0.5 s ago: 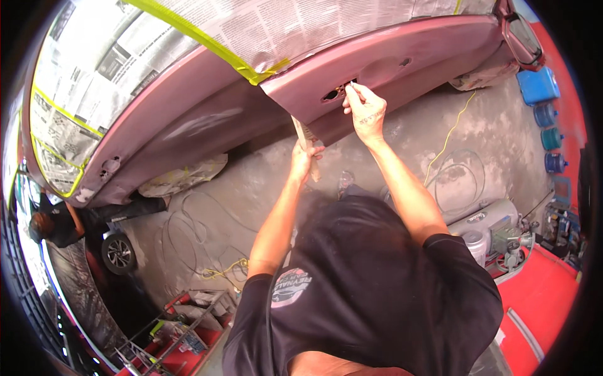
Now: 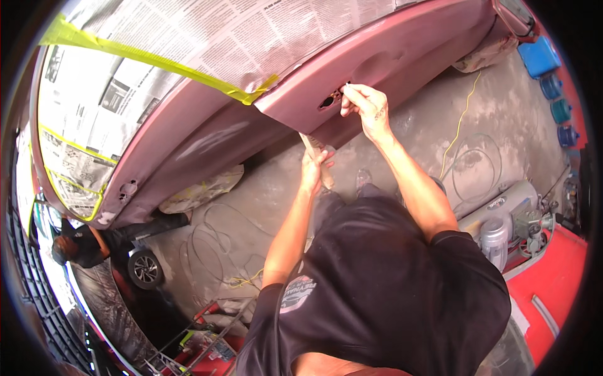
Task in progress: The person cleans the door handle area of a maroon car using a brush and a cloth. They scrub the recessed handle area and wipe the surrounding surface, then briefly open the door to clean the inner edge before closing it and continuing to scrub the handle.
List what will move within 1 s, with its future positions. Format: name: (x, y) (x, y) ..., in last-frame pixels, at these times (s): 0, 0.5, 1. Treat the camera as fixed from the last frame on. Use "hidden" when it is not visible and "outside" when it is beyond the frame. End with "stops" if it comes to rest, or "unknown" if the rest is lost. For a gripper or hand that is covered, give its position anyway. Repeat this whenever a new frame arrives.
wooden-handled brush: (317, 159) (315, 155) (312, 144)

